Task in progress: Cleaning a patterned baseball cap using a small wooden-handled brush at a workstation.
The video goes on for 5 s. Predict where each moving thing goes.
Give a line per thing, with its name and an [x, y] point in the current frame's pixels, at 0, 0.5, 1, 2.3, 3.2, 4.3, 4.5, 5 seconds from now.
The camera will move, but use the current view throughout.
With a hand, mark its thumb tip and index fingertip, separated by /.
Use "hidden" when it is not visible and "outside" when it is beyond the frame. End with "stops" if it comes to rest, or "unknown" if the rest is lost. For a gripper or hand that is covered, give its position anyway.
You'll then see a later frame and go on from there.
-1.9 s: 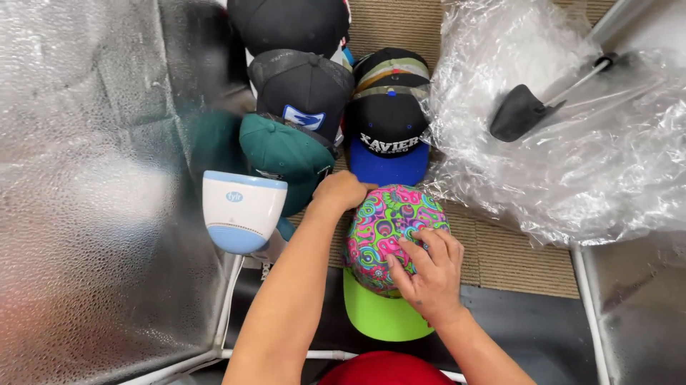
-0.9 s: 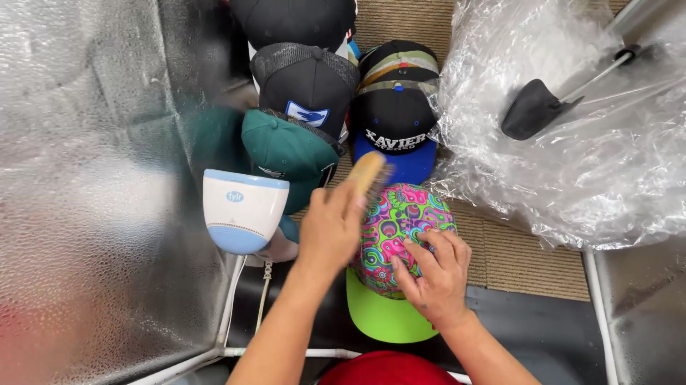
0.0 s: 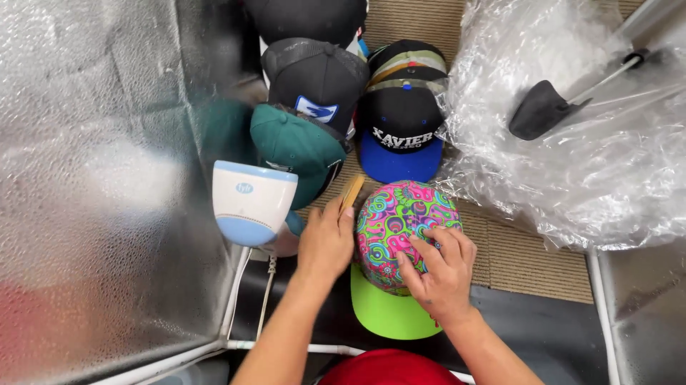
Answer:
wooden-handled brush: [350, 198] [337, 232] [348, 238] [340, 211] [435, 168] [411, 170] [416, 167] [437, 194]
left hand: [348, 211]/[341, 198] [337, 248]/[332, 232] [350, 268]/[334, 238] [340, 227]/[332, 210] [422, 279]/[408, 255] [414, 274]/[401, 248] stops
right hand: [400, 252]/[413, 238] [401, 254]/[412, 240] [401, 250]/[412, 240] [400, 252]/[412, 243] [441, 172]/[450, 173] [425, 174]/[425, 172] [429, 170]/[428, 167] [446, 194]/[444, 206]

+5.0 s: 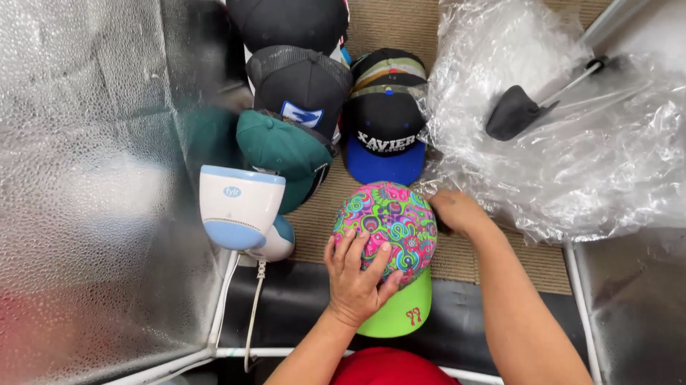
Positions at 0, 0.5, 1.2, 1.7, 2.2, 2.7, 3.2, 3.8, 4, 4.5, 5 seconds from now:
wooden-handled brush: [420, 195] [439, 218] [401, 217] [446, 203] [451, 211] [385, 269] [368, 235] [444, 226] [443, 242] [390, 237] [450, 216]
multicolored patterned cap with lime brim: [385, 251] [385, 252] [381, 255] [382, 254] [382, 252] [382, 252] [383, 258] [382, 253] [381, 252] [382, 237] [382, 238]
left hand: [402, 272]/[388, 248] [400, 273]/[387, 248] [375, 192]/[378, 180] [373, 191]/[379, 179] [371, 189]/[380, 180] [371, 190]/[380, 180] [372, 195]/[376, 183] [373, 193]/[375, 180] [360, 198]/[355, 185] [388, 177]/[378, 165] [389, 182]/[380, 165]
right hand: [428, 195]/[427, 207] [445, 227]/[446, 214] [407, 249]/[406, 227] [442, 221]/[451, 201] [451, 241]/[457, 218] [398, 305]/[394, 285] [379, 261]/[373, 244] [450, 234]/[454, 223] [452, 248]/[449, 238] [392, 271]/[403, 243] [446, 241]/[460, 215]

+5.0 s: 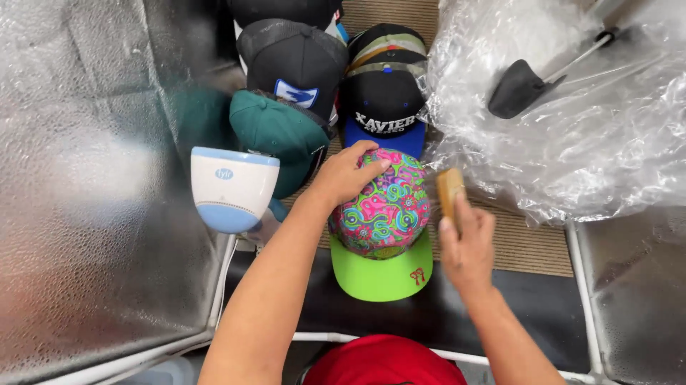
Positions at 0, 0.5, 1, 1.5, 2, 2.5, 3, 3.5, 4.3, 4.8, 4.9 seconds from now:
wooden-handled brush: [450, 198] [425, 226] [380, 273] [422, 245] [439, 233] [397, 270] [432, 237] [436, 244] [370, 265] [436, 214] [444, 206]
right hand: [445, 223]/[460, 196] [419, 250]/[452, 219] [394, 279]/[393, 270] [430, 245]/[430, 235] [440, 243]/[454, 223] [408, 273]/[405, 259] [434, 242]/[440, 227] [442, 251]/[446, 236] [383, 287]/[386, 249] [424, 239]/[447, 211] [432, 223]/[456, 201]

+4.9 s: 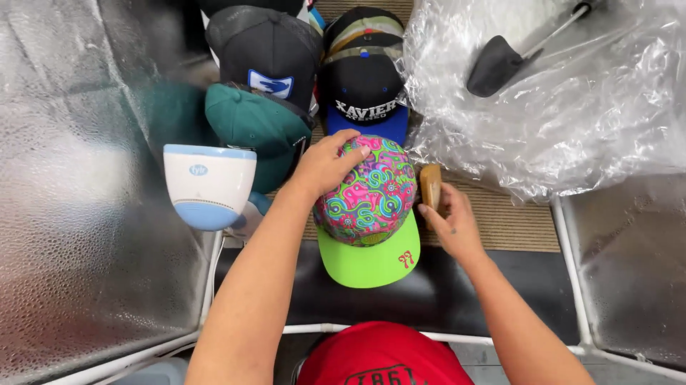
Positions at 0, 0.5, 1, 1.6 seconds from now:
wooden-handled brush: [430, 189] [370, 219] [404, 261] [327, 224]
left hand: [368, 150]/[359, 134] [403, 256]/[350, 216] [394, 264]/[415, 248] [324, 237]/[306, 216]
right hand: [418, 207]/[441, 184] [375, 254]/[397, 229] [345, 157]/[335, 148] [352, 156]/[343, 150]

